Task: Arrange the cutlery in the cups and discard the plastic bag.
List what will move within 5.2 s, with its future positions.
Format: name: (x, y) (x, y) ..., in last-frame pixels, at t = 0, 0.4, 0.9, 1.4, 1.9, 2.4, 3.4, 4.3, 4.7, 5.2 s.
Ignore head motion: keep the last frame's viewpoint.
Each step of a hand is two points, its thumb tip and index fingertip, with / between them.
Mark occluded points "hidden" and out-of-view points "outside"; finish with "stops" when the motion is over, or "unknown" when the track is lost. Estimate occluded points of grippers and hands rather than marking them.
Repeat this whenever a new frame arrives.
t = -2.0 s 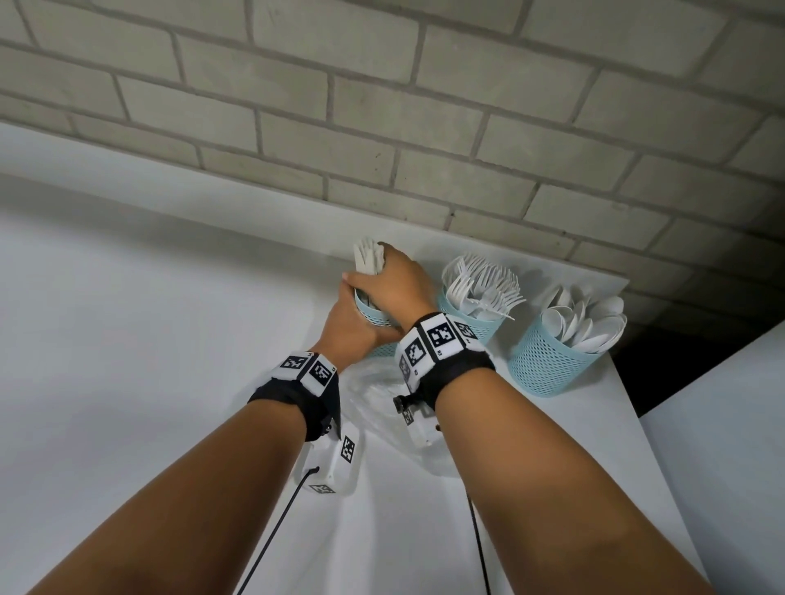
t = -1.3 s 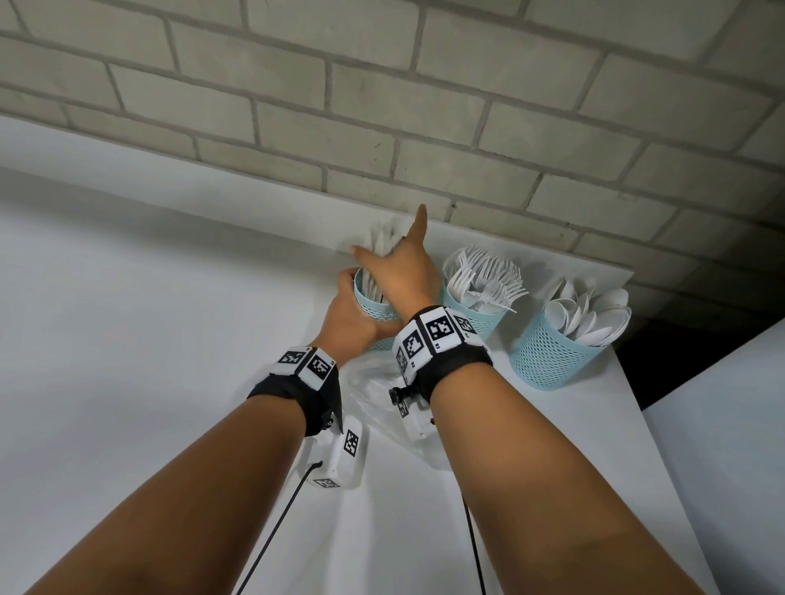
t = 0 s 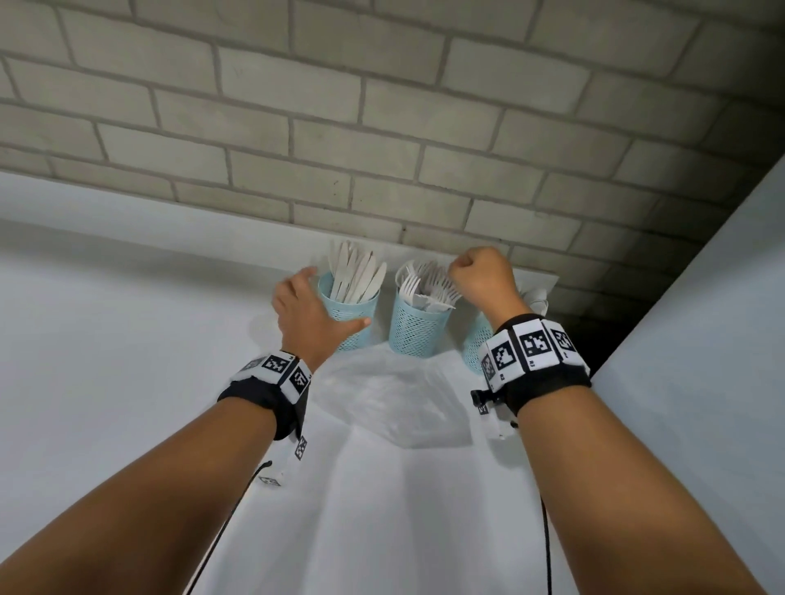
light blue mesh cup: (418, 326) (418, 328) (416, 326) (420, 342) (423, 335) (420, 334) (423, 331) (440, 329) (423, 330) (423, 330)
light blue mesh cup: (478, 343) (478, 343) (478, 343) (478, 343) (478, 343) (478, 343) (478, 343) (497, 347) stops
bunch of white plastic forks: (427, 286) (427, 286) (420, 286) (408, 289) (425, 297) (420, 292) (419, 294) (434, 290) stops
bunch of white plastic spoons: (535, 299) (535, 299) (535, 299) (535, 299) (535, 299) (535, 299) (535, 299) (504, 300) (504, 296) (499, 304)
left hand: (368, 320)/(312, 275) (421, 342)/(401, 312) (438, 342)/(400, 298) (439, 346)/(426, 307) (446, 343)/(406, 300) (445, 344)/(406, 299) (444, 338)/(407, 300) (452, 325)/(411, 287) (490, 365)/(481, 338) (522, 358)/(488, 311)
right hand: (456, 269)/(449, 277) (428, 322)/(444, 324) (399, 308)/(432, 289) (382, 307)/(417, 247) (411, 275)/(447, 239) (397, 277)/(411, 272) (409, 251)/(412, 265) (480, 291)/(538, 270) (483, 302)/(545, 265) (483, 315)/(498, 283)

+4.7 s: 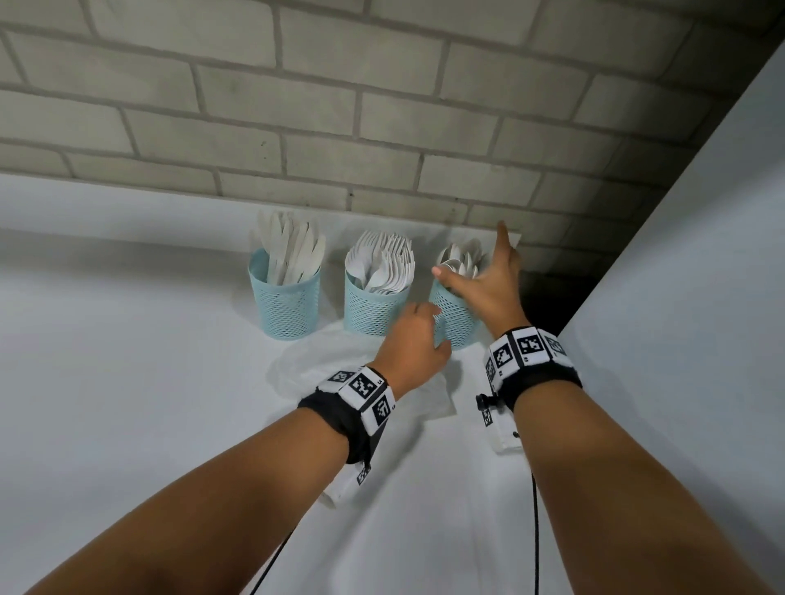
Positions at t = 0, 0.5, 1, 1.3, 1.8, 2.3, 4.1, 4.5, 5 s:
bunch of white plastic spoons: (460, 261) (456, 271) (458, 272) (460, 274) (451, 271) (462, 274) stops
clear plastic bag: (343, 369) (343, 369) (343, 369) (343, 369) (343, 369) (343, 369) (343, 369) (338, 409) (344, 397)
left hand: (448, 337)/(438, 309) (482, 326)/(446, 279) (483, 329)/(445, 279) (483, 329)/(444, 279) (477, 327)/(439, 278) (479, 325)/(439, 276) (327, 314)/(275, 323) (343, 314)/(296, 317) (322, 316)/(316, 326)
right hand: (437, 270)/(502, 223) (438, 285)/(454, 248) (442, 270)/(451, 248) (450, 255)/(466, 239) (433, 258)/(457, 227) (459, 250)/(467, 233) (516, 347)/(516, 352) (364, 322)/(350, 328) (382, 330)/(360, 353)

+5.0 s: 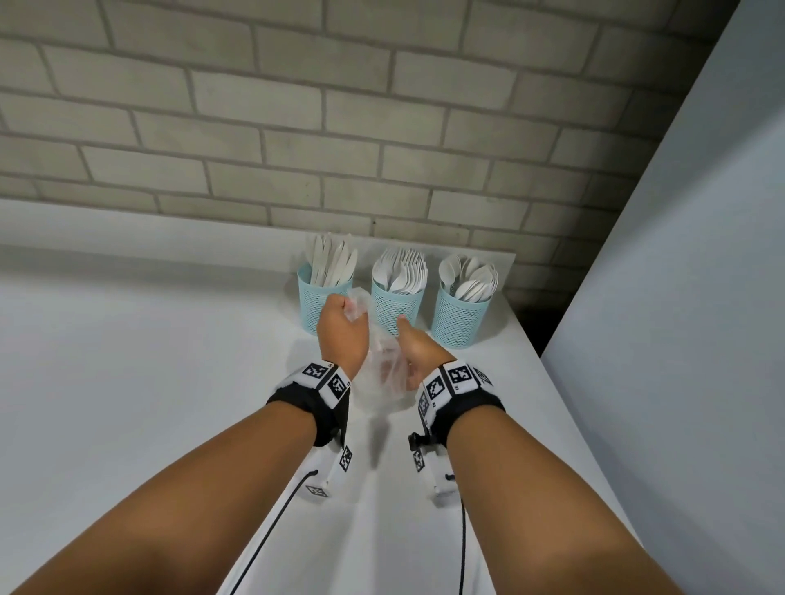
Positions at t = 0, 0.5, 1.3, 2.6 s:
clear plastic bag: (379, 352) (393, 327) (390, 336) hidden
left hand: (357, 306)/(354, 312) (392, 278)/(418, 288) (391, 286)/(387, 314) (414, 314)/(415, 329)
right hand: (403, 320)/(384, 342) (421, 266)/(394, 295) (372, 300)/(364, 316) (420, 314)/(393, 321)

